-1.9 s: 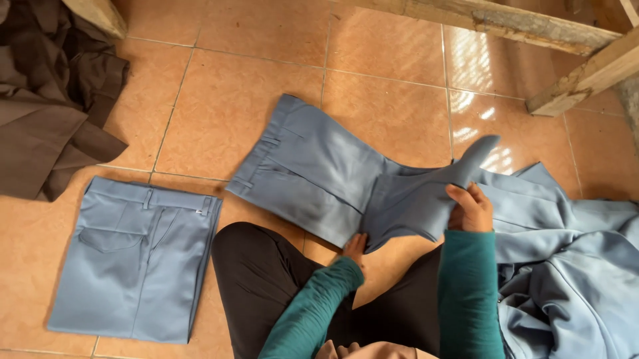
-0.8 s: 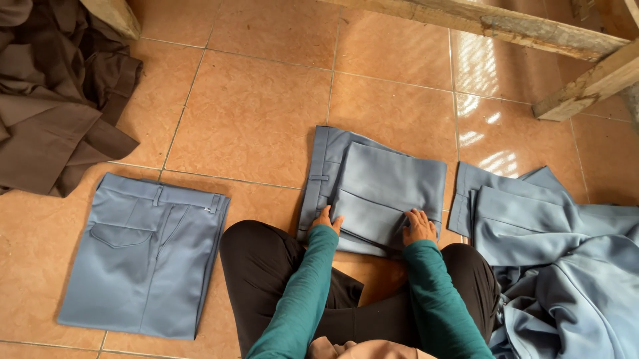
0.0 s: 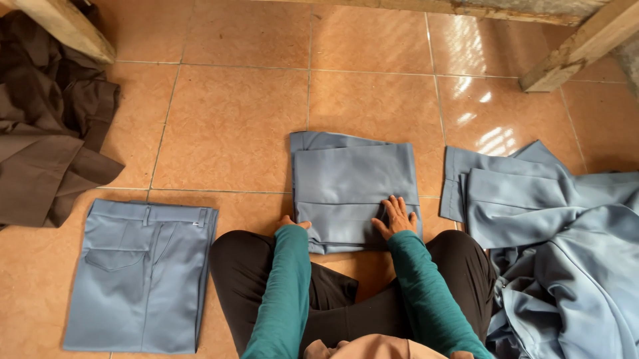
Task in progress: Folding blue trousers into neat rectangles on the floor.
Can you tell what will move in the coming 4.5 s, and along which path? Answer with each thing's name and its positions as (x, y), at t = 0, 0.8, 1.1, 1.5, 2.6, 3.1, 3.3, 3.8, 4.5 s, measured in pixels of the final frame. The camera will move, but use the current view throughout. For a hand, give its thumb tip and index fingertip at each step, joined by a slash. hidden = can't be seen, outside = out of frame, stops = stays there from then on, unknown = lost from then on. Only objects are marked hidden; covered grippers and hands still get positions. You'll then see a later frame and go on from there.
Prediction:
blue trousers: (354, 193) (312, 191) (340, 174) (345, 188) (349, 189) (347, 187) (338, 200) (235, 215) (146, 278)
left hand: (309, 226)/(288, 218) (324, 188)/(305, 179) (379, 156)/(360, 139) (287, 208)/(275, 195) (350, 246)/(350, 250) (345, 230)/(332, 237) (335, 230)/(320, 226) (181, 248)/(174, 238) (152, 352)/(142, 351)
right hand: (373, 221)/(383, 202) (353, 250)/(351, 247) (368, 229)/(372, 217) (386, 228)/(403, 209) (386, 230)/(399, 225) (389, 218)/(393, 216) (405, 201)/(402, 203) (308, 148)/(316, 132) (211, 223)/(200, 207)

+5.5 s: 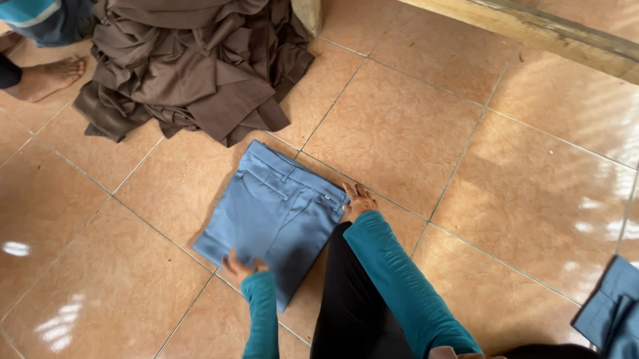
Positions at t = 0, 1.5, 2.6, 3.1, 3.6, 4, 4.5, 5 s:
blue trousers: hidden outside outside outside outside outside outside (569, 289)
left hand: (260, 259)/(237, 248) outside (620, 318)/(634, 318) (488, 263)/(466, 256) (496, 245)/(478, 247) (485, 235)/(470, 240) (528, 236)/(494, 247) (396, 174)/(383, 193)
right hand: (347, 206)/(346, 183) outside outside outside outside (514, 264)/(529, 243) (529, 306)/(545, 281) (514, 299)/(514, 271)

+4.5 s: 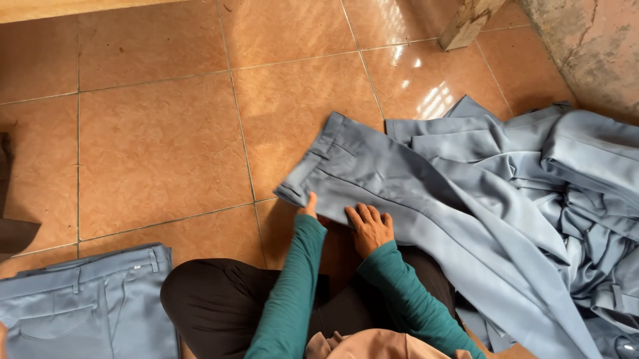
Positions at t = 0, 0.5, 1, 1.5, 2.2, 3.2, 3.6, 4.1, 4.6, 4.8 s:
blue trousers: (434, 204) (364, 201) (356, 194) (356, 196) (305, 196) (277, 192) stops
left hand: (321, 183)/(315, 204) (197, 209)/(207, 229) (251, 210)/(263, 219) (297, 215)/(302, 229) (148, 224)/(168, 236) (252, 213)/(263, 225) (240, 213)/(250, 222) (252, 218)/(256, 228) (249, 219)/(253, 229) (246, 217)/(249, 227)
right hand: (354, 234)/(348, 209) (346, 235)/(332, 215) (337, 198)/(326, 181) (347, 232)/(335, 219) (352, 231)/(336, 209) (402, 171)/(407, 154) (399, 195)/(410, 173) (403, 169)/(411, 151) (402, 202)/(415, 187) (395, 198)/(411, 191)

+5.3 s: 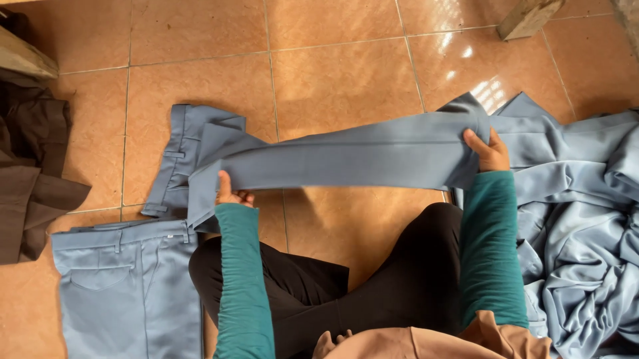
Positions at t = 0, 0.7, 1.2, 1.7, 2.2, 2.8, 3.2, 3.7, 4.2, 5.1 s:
blue trousers: (315, 160) (297, 162) (294, 155) (310, 161) (270, 166) (260, 166) (265, 169) (317, 178) (294, 185) (338, 179)
left hand: (222, 170)/(235, 183) (252, 177)/(256, 183) (227, 185)/(225, 196) (288, 196)/(293, 204) (271, 180)/(274, 181) (257, 199)/(244, 176) (285, 204)/(276, 184) (361, 236)/(361, 213) (358, 239)/(355, 243) (297, 199)/(293, 196)
right hand: (460, 133)/(473, 125) (426, 123)/(431, 120) (434, 157)/(440, 152) (474, 130)/(479, 126) (357, 165)/(360, 145) (361, 185)/(366, 180) (379, 178)/(385, 181) (412, 167)/(419, 171) (325, 206)/(318, 185) (373, 202)/(370, 184)

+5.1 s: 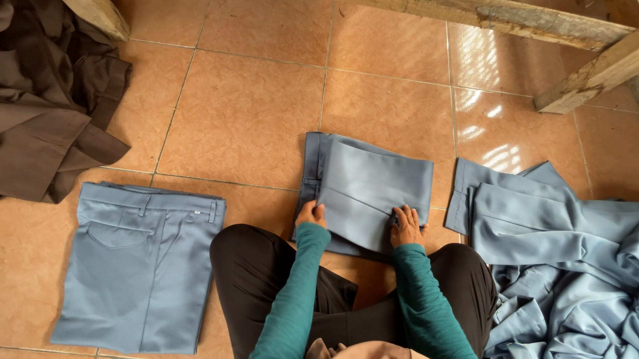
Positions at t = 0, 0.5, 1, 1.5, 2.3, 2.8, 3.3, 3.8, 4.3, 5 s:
blue trousers: (367, 197) (354, 192) (354, 192) (354, 192) (354, 192) (355, 198) (331, 204) (339, 192) (349, 196) (354, 233)
left hand: (322, 207)/(318, 204) (336, 209)/(329, 190) (322, 210)/(311, 193) (319, 208)/(310, 190) (319, 209)/(309, 192) (318, 216)/(287, 205) (311, 217)/(298, 218) (370, 186)/(354, 173) (351, 239)/(352, 240) (341, 273)/(339, 265)
right hand: (394, 227)/(394, 210) (378, 220)/(384, 202) (393, 200)/(404, 187) (358, 179)/(364, 163) (354, 220)/(366, 202) (358, 240)/(373, 211) (379, 253)/(361, 220) (366, 237)/(369, 229) (383, 234)/(381, 231) (422, 224)/(416, 221)

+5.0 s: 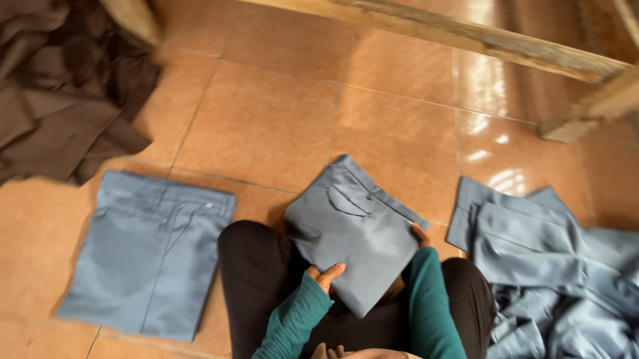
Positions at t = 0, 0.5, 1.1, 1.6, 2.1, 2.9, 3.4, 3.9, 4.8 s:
blue trousers: (354, 234) (316, 210) (171, 252) (161, 258) (168, 232) (168, 232) hidden hidden hidden
blue trousers: (568, 340) (568, 340) (568, 340) (568, 340) (568, 340) (568, 340) (568, 340) (578, 354) (608, 324)
left hand: (339, 267)/(338, 260) (249, 245)/(252, 236) (165, 316)/(151, 324) (164, 325)/(147, 332) (201, 247)/(173, 241) (381, 222)/(370, 205) (522, 338)/(531, 317) (514, 344)/(509, 302) (520, 242)/(541, 250)
right hand: (421, 232)/(416, 230) (377, 164)/(378, 160) (223, 213)/(230, 194) (219, 213)/(222, 194) (222, 216)/(223, 189) (394, 225)/(404, 212) (568, 344)/(599, 349) outside outside

